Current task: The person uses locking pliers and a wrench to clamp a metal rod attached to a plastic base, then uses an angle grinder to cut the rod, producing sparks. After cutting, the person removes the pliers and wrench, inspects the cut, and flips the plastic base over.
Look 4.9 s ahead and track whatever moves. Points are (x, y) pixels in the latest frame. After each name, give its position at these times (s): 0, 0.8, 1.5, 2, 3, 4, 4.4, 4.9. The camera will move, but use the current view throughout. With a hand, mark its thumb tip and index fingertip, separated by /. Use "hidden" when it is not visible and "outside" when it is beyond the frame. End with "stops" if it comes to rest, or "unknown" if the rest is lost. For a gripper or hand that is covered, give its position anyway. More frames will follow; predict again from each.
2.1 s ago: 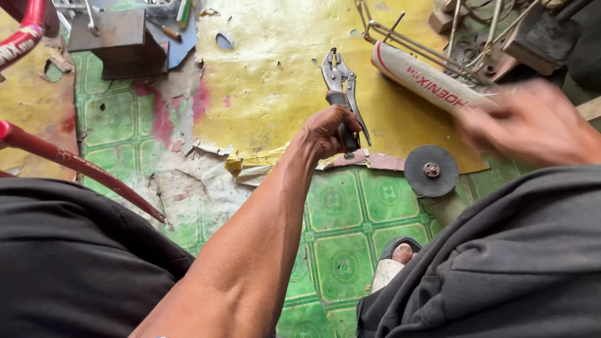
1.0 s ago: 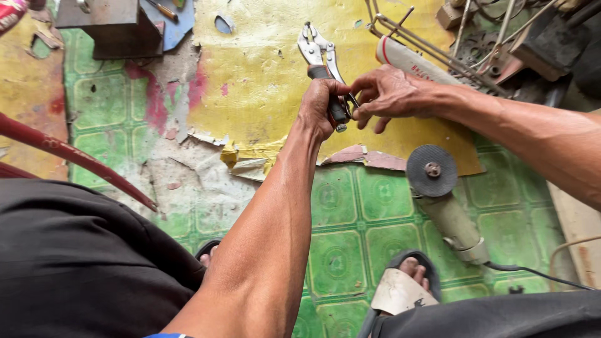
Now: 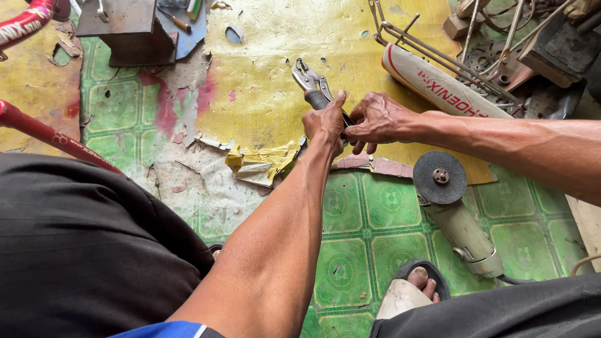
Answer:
locking pliers with dark grip: (317, 94) (310, 110) (311, 91) (328, 81) (320, 80) (279, 100) (287, 101) (310, 82)
bicycle rear rack with padded plastic seat: (449, 80) (449, 80) (449, 80) (449, 80) (449, 97) (395, 65) (382, 57) (382, 56)
left hand: (342, 93)/(335, 116) (331, 111)/(327, 120) (327, 93)/(335, 89) (341, 86)/(351, 83) (337, 88)/(342, 86) (298, 121)/(286, 107) (308, 119)/(292, 108) (314, 107)/(310, 91)
right hand: (347, 132)/(353, 139) (369, 128)/(371, 131) (368, 96)/(365, 92) (485, 26)/(473, 31) (485, 2)/(484, 20) unknown

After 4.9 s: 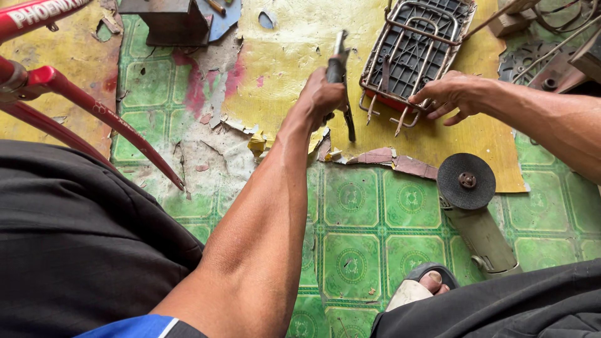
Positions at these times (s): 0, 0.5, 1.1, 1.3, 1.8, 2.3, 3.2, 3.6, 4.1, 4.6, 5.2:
locking pliers with dark grip: (338, 73) (348, 74) (358, 80) (362, 80) (370, 88) (365, 95) (360, 97) (362, 96) (360, 109) (363, 110) (367, 103)
bicycle rear rack with padded plastic seat: (417, 51) (417, 47) (393, 32) (390, 36) (384, 41) (381, 43) (386, 40) (387, 43) (387, 48) (383, 47) (383, 43)
left hand: (340, 99)/(337, 82) (338, 95)/(341, 86) (350, 101)/(351, 94) (354, 105)/(355, 99) (360, 108)/(360, 102) (355, 115)/(355, 108) (349, 125)/(353, 109) (353, 123)/(353, 108) (360, 134)/(355, 117) (375, 122)/(369, 124) (379, 126)/(362, 114)
right hand: (412, 101)/(422, 102) (406, 98)/(414, 100) (441, 55)/(453, 52) (441, 54)/(451, 42) (435, 58)/(448, 57) (427, 61)/(439, 54) (416, 62)/(423, 64) (411, 62)/(417, 65) (412, 62)/(419, 64) (409, 61)/(414, 65) (413, 55)/(417, 61)

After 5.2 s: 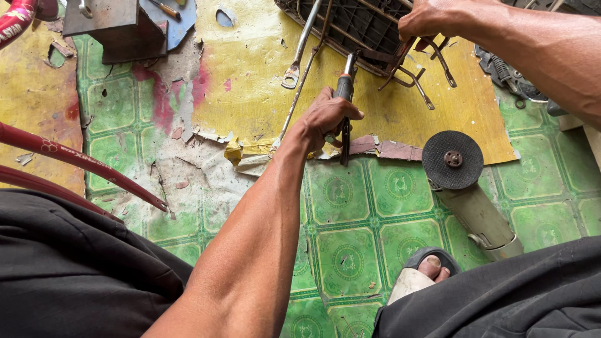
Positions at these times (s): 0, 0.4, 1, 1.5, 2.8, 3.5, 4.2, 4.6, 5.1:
locking pliers with dark grip: (345, 89) (343, 85) (341, 83) (343, 85) (331, 87) (357, 88) (354, 80) (360, 87) (362, 87)
bicycle rear rack with padded plastic seat: (352, 23) (351, 25) (356, 30) (356, 31) (339, 24) (343, 32) stops
left hand: (360, 112)/(342, 102) (358, 111)/(341, 99) (349, 114)/(337, 98) (351, 115)/(340, 99) (345, 110)/(339, 106) (376, 103)/(369, 97) (343, 58)/(363, 88) (345, 66)/(367, 105) (341, 76)/(355, 97)
right hand: (385, 32)/(390, 37) (385, 39)/(391, 43) (382, 43)/(388, 42) (383, 41)/(389, 39) (389, 31)/outside (338, 71)/(339, 111) (339, 79)/(350, 102) (344, 97)/(360, 112) (358, 85)/(348, 103)

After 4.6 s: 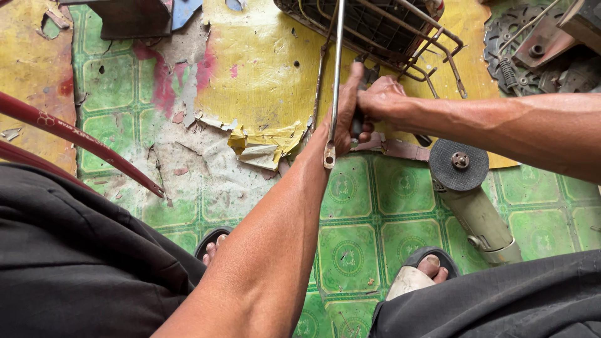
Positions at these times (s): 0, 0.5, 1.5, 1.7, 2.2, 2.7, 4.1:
left hand: (353, 62)/(371, 103) (348, 71)/(358, 94) (349, 85)/(355, 104) (349, 82)/(357, 101) (349, 81)/(357, 101) (350, 82)/(359, 100) (374, 83)/(353, 103)
right hand: (348, 93)/(363, 110) (366, 82)/(354, 99) (356, 89)/(348, 107) (356, 86)/(348, 102) (356, 85)/(352, 102) (356, 83)/(353, 102) (343, 85)/(333, 105)

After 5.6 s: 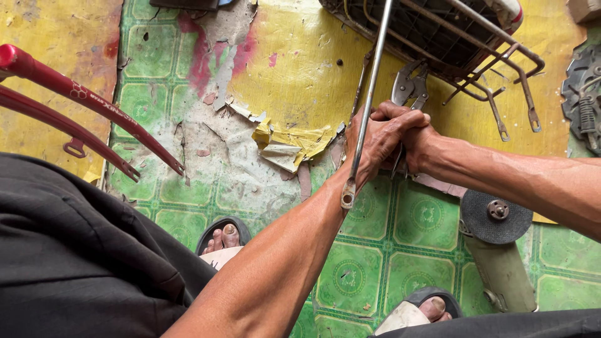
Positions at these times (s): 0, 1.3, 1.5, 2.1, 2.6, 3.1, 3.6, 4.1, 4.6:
locking pliers with dark grip: (407, 99) (406, 97) (403, 96) (396, 85) (388, 104) (386, 108) (378, 111) stops
bicycle rear rack with padded plastic seat: (427, 28) (407, 19) (404, 17) (406, 7) (401, 25) (398, 32) (389, 29) stops
left hand: (416, 118)/(399, 124) (423, 110)/(400, 117) (419, 113)/(411, 119) (407, 110)/(400, 111) (399, 124)/(395, 127) (396, 131)/(377, 132) (380, 140)/(366, 133) (385, 141)/(365, 134) (388, 142)/(368, 130)
right hand: (372, 114)/(369, 127) (500, 33)/(536, 9) (489, 29)/(513, 33) outside/(515, 4) (501, 25)/(511, 42) (498, 30)/(507, 52) (482, 49)/(501, 44) (430, 114)/(447, 112) (448, 91)/(459, 88)

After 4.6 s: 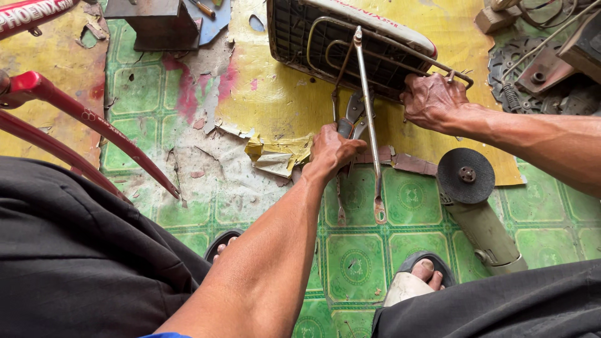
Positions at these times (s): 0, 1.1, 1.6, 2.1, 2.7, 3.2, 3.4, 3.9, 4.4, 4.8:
locking pliers with dark grip: (351, 123) (351, 124) (351, 125) (351, 126) (348, 128) (347, 125) (344, 122) (404, 115) (410, 119) (407, 120)
bicycle rear rack with padded plastic seat: (352, 49) (352, 53) (353, 53) (352, 52) (350, 54) (349, 49) (353, 52) (455, 72) (463, 66) (460, 68)
left hand: (364, 146)/(345, 140) (365, 145)/(342, 138) (365, 146)/(342, 141) (363, 147)/(339, 142) (362, 147)/(336, 137) (361, 146)/(336, 140) (354, 143)/(329, 132) (394, 140)/(384, 132) (401, 143)/(394, 138) (397, 145)/(390, 135)
right hand: (405, 96)/(413, 93) (413, 104)/(423, 107) (399, 103)/(418, 109) (394, 101)/(411, 105) (398, 110)/(419, 115) (458, 106)/(473, 71) (445, 90)/(445, 90) (503, 138)/(502, 146) (469, 119)/(456, 116) (446, 127)/(448, 136)

